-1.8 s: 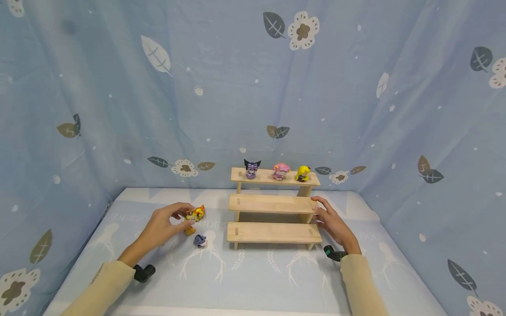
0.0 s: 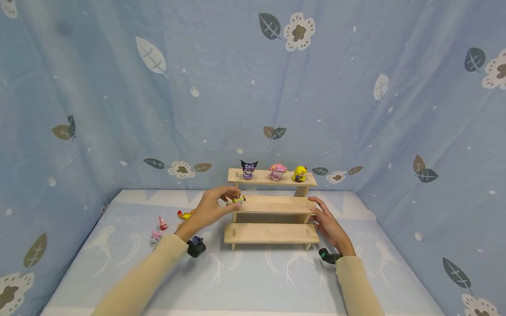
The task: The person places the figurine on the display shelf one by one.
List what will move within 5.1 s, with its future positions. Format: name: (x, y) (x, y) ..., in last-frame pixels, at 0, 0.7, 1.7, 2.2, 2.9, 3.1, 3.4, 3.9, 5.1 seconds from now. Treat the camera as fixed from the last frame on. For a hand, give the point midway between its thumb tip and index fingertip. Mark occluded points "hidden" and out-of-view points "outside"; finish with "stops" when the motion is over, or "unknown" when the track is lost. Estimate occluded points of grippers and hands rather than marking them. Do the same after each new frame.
yellow and white figurine with watermelon slice: (239, 199) (270, 199) (297, 200) stops
left hand: (238, 199) (270, 199) (298, 199) (303, 199) (283, 199) (271, 202) (248, 202) (205, 209) (156, 235)

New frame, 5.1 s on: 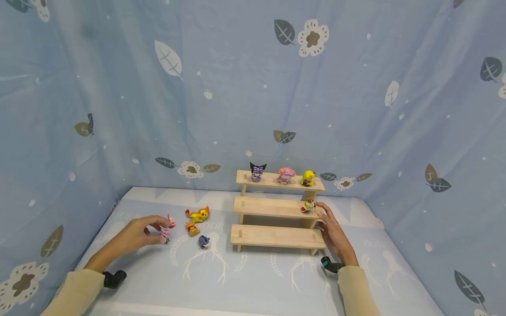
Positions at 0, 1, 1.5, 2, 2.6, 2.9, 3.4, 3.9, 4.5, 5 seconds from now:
pink and white cat figurine: (164, 235) (167, 233) (172, 227) (175, 225) (191, 219) (199, 216) (211, 212) (223, 208) (241, 206) (257, 204)
left hand: (165, 233) (167, 232) (172, 228) (176, 226) (192, 220) (199, 216) (212, 212) (224, 208) (242, 207) (258, 205)

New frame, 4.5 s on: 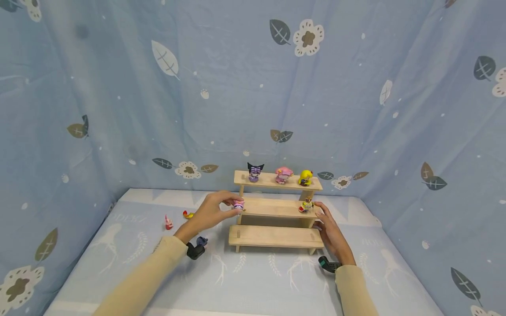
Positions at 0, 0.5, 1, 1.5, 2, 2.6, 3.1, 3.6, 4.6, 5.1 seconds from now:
pink and white cat figurine: (239, 206) (255, 204) (269, 204) (279, 204) stops
left hand: (239, 207) (256, 205) (270, 205) (280, 204) (285, 204) (277, 202) (251, 209) (225, 221) (203, 243) (204, 249)

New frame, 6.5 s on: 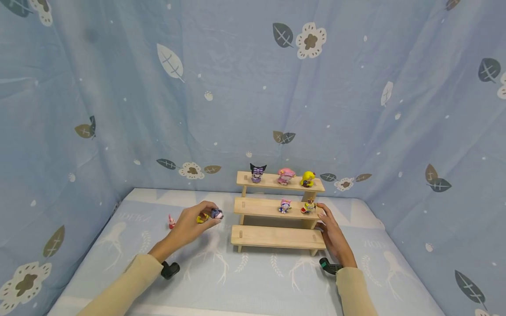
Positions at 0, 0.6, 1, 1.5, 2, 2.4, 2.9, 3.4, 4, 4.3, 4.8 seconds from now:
dark blue shark figurine: (217, 214) (233, 207) (244, 204) (253, 203) stops
left hand: (217, 216) (232, 207) (241, 203) (251, 203) (255, 204) (255, 204) (244, 202) (217, 210) (193, 220) (194, 224) (195, 229)

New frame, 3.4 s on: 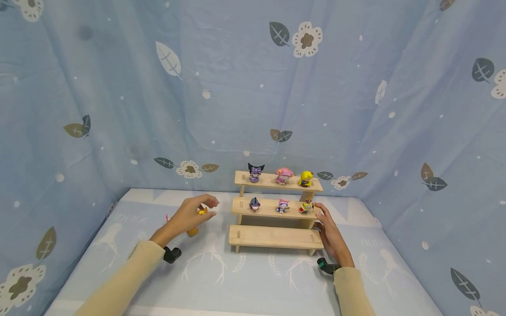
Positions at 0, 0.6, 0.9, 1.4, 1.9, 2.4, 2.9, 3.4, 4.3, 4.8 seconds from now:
Winnie the Pooh figurine: hidden (192, 231) (192, 231) (193, 231) (192, 235) (193, 233) (196, 228) (207, 222) (229, 222) (248, 222)
left hand: (214, 209) (190, 220) (191, 224) (193, 228) (193, 231) (195, 235) (197, 231) (208, 225) (231, 224) (249, 224)

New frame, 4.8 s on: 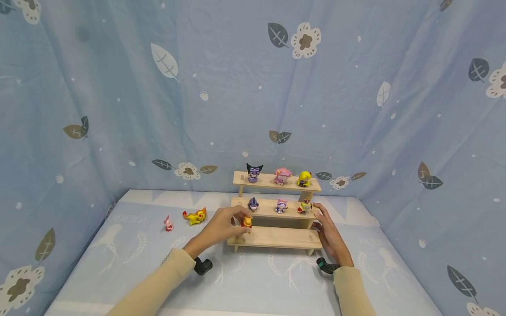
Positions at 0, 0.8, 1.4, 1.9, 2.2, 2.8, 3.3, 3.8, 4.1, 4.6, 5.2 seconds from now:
Winnie the Pooh figurine: (247, 223) (272, 229) (286, 232) (302, 233) (307, 234) stops
left hand: (249, 224) (274, 231) (287, 234) (304, 234) (309, 235) (310, 236) (306, 234) (291, 230) (268, 223) (233, 216) (201, 212)

